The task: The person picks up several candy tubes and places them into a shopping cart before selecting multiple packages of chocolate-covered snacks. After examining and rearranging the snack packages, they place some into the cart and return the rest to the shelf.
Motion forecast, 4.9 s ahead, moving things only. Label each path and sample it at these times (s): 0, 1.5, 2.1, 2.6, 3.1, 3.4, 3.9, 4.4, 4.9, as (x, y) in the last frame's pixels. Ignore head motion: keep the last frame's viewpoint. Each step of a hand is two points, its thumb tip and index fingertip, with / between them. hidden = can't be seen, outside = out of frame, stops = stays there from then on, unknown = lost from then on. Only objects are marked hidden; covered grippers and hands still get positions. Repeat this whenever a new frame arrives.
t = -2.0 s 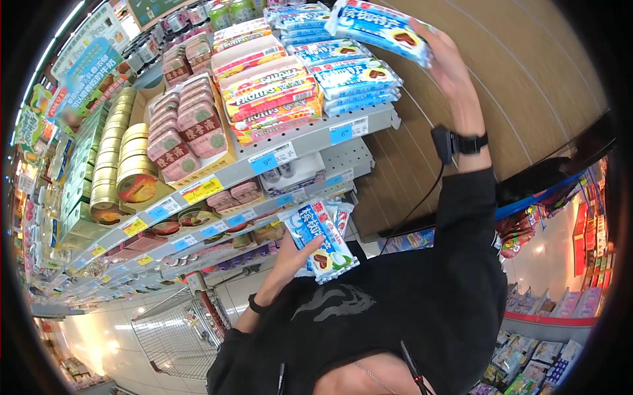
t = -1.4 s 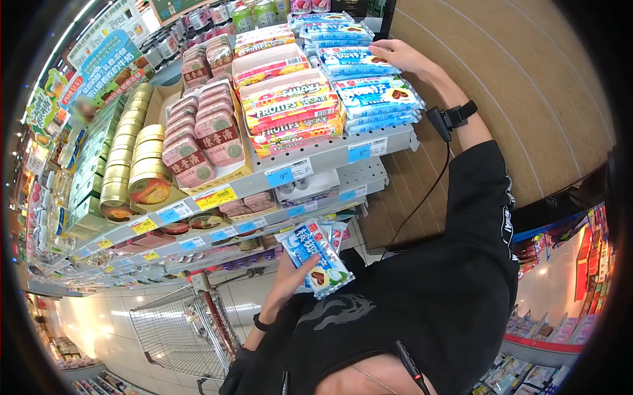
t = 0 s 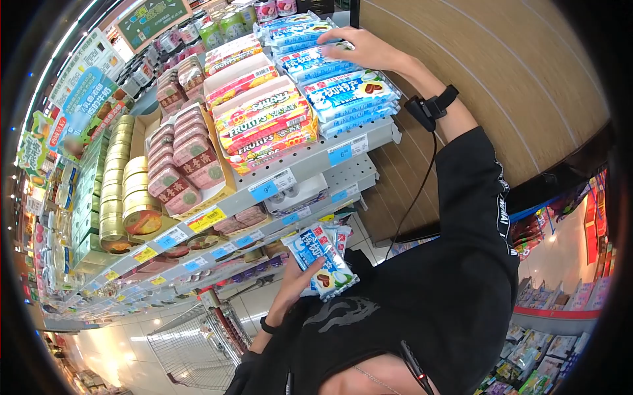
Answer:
blue and white candy pack: (321, 261) (345, 227) (359, 75) (346, 83) stops
blue and white candy pack: hidden hidden (323, 249) (316, 244) (324, 245) (327, 231) (342, 234) (341, 251) (357, 251)
left hand: (321, 260)/(314, 247) (332, 234)/(319, 210) (329, 250)/(312, 223) (320, 246)/(304, 225) (314, 238)/(306, 221) (312, 232)/(304, 206) (329, 230)/(324, 204) (336, 237)/(334, 214) (324, 233)/(338, 226)
right hand: (327, 56)/(322, 41) (368, 241)/(370, 228) (377, 49)/(373, 54) (374, 90)/(370, 55) (372, 101)/(374, 67) (362, 196)/(363, 187) (374, 205)/(377, 181) (353, 236)/(358, 215) (371, 244)/(372, 236)

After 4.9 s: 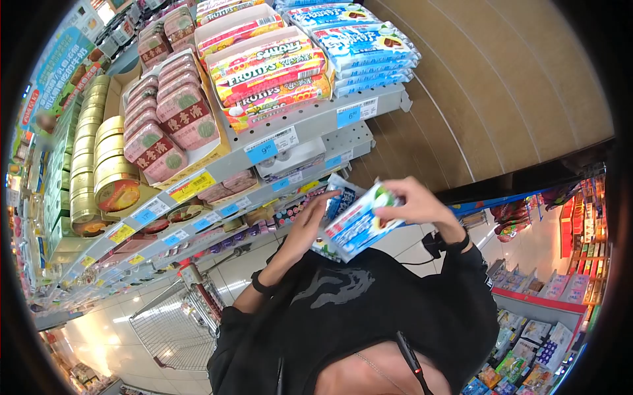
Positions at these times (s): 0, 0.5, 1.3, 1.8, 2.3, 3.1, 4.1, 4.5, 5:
blue and white candy pack: (362, 221) outside (332, 7) stops
blue and white candy pack: (338, 200) (332, 226) (329, 220) (332, 212) (363, 175) (321, 160) (363, 35) (357, 32) (357, 32)
left hand: (323, 201)/(337, 194) (321, 213)/(333, 206) (320, 211)/(328, 200) (321, 215)/(323, 191) (344, 182)/(320, 133) (335, 179)/(329, 159) (359, 202)/(362, 187) (366, 199)/(368, 188) (318, 219)/(317, 208)
right hand: (378, 214)/(377, 206) outside (353, 1)/(355, 8) (410, 8)/(402, 6) (378, 157)/(375, 150) (378, 157)/(363, 132) (395, 20)/(388, 14) (407, 26)/(397, 21) (427, 27)/(418, 23)

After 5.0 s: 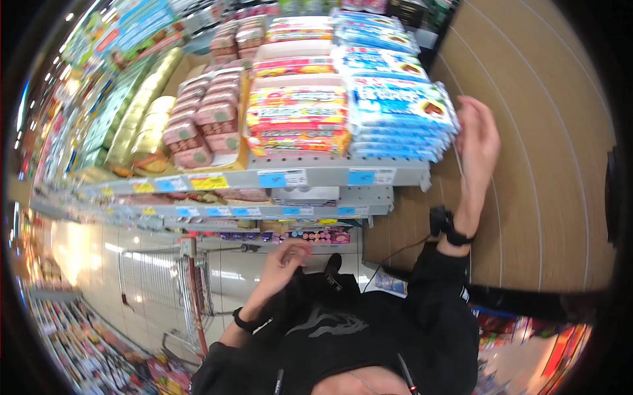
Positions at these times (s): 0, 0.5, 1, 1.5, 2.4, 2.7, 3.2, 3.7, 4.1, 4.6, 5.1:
metal shopping cart with red handle: (163, 281) (150, 309) (138, 322) (131, 303) (144, 280) (153, 276) (153, 278) stops
blue and white candy pack: hidden hidden hidden hidden (197, 264) (197, 264) (198, 267) (179, 265) (169, 283) (175, 304) (183, 306)
left hand: (303, 255)/(307, 245) (191, 311)/(187, 308) (208, 354)/(199, 348) (162, 336)/(164, 333) (190, 268)/(189, 266) (196, 267)/(196, 265) (197, 268)/(198, 266) (179, 267)/(181, 267) (167, 278)/(176, 277) (167, 302)/(173, 298) (194, 273)/(191, 264)
right hand: (469, 109)/(462, 102) (303, 278)/(288, 271) (227, 337)/(219, 328) (181, 313)/(180, 311) (176, 298)/(181, 306) (180, 298)/(183, 302) (179, 297)/(183, 302) (180, 297)/(184, 303) (175, 297)/(182, 302) (175, 304)/(178, 299) (174, 299)/(183, 298)

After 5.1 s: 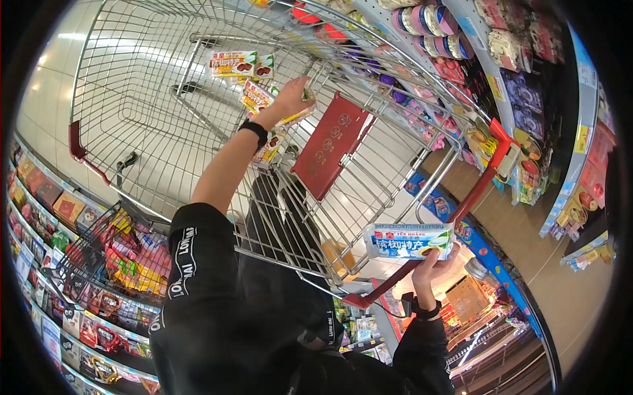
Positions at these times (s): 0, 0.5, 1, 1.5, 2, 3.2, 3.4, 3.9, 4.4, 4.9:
blue and white candy pack: (408, 242) (405, 243) (403, 238) (406, 244) (459, 301) (540, 317) (567, 305) (594, 265) (602, 230) (601, 219)
yellow and white candy pack: (297, 109) (294, 109) (303, 89) (326, 170) (363, 338) (479, 276) (486, 264) (497, 239) (514, 232) (517, 230)
yellow and white candy pack: hidden (292, 114) (300, 94) (309, 199) (359, 359) (482, 289) (490, 278) (504, 251) (521, 242) (524, 240)
left hand: (312, 102)/(309, 78) (298, 112)/(304, 85) (309, 108)/(306, 89) (295, 148)/(335, 148) (369, 355)/(387, 343) (500, 276)/(494, 277) (507, 261)/(500, 267) (517, 237)/(509, 241) (531, 229)/(525, 232) (533, 229)/(527, 230)
right hand: (437, 248)/(444, 240) (432, 251)/(433, 245) (427, 246)/(429, 241) (427, 246)/(430, 243) (473, 309)/(473, 296) (542, 325)/(545, 319) (562, 319)/(565, 313) (590, 279)/(591, 272) (601, 245)/(601, 238) (599, 234)/(599, 227)

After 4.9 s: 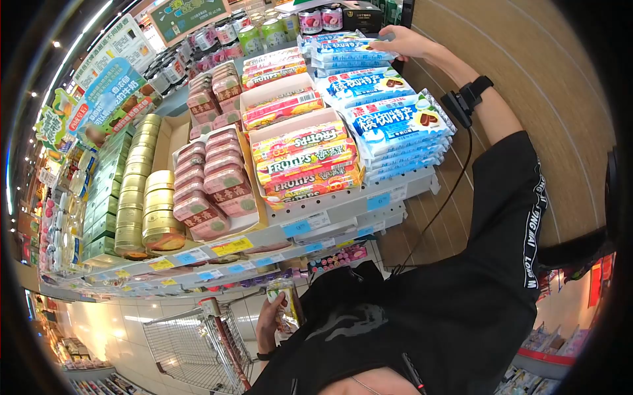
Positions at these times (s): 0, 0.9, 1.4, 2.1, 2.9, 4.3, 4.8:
yellow and white candy pack: (290, 305) (289, 312) (295, 308) (292, 310) (288, 305) (377, 338) (383, 336)
yellow and white candy pack: (283, 310) (283, 318) (289, 315) (287, 317) (279, 310) (360, 350) (357, 339)
left hand: (282, 294)/(283, 299) (277, 302)/(279, 305) (283, 297)/(286, 302) (280, 300)/(284, 305) (266, 296)/(274, 294) (362, 340)/(366, 327) (365, 339)/(369, 326)
right hand: (369, 47)/(383, 35) (358, 37)/(361, 42) (361, 36)/(362, 38) (365, 21)/(365, 21) (515, 179)/(517, 164) (392, 330)/(396, 332) (388, 344)/(387, 328)

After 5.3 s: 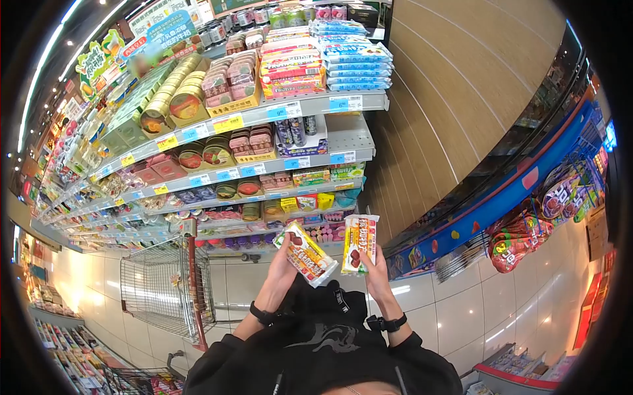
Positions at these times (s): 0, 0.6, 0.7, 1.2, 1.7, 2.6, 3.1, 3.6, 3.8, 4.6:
yellow and white candy pack: (360, 244) (340, 237) (336, 237) (319, 234) (315, 247) (384, 212) (361, 131) (351, 128) stops
yellow and white candy pack: (306, 254) (300, 252) (297, 251) (287, 235) (287, 243) (314, 260) (285, 245) (270, 239) (282, 234) (324, 188)
left hand: (284, 234)/(299, 232) (279, 229)/(310, 230) (286, 229)/(307, 228) (275, 220)/(291, 219) (278, 227)/(289, 224) (303, 239)/(313, 240) (269, 226)/(281, 226) (253, 223)/(263, 221) (265, 217)/(275, 216) (302, 179)/(312, 174)
right hand: (363, 252)/(364, 243) (350, 254)/(351, 238) (348, 250)/(347, 236) (331, 245)/(330, 234) (325, 254)/(325, 244) (403, 217)/(394, 214) (375, 122)/(372, 127) (358, 132)/(366, 116) (359, 130)/(367, 119) (350, 191)/(344, 187)

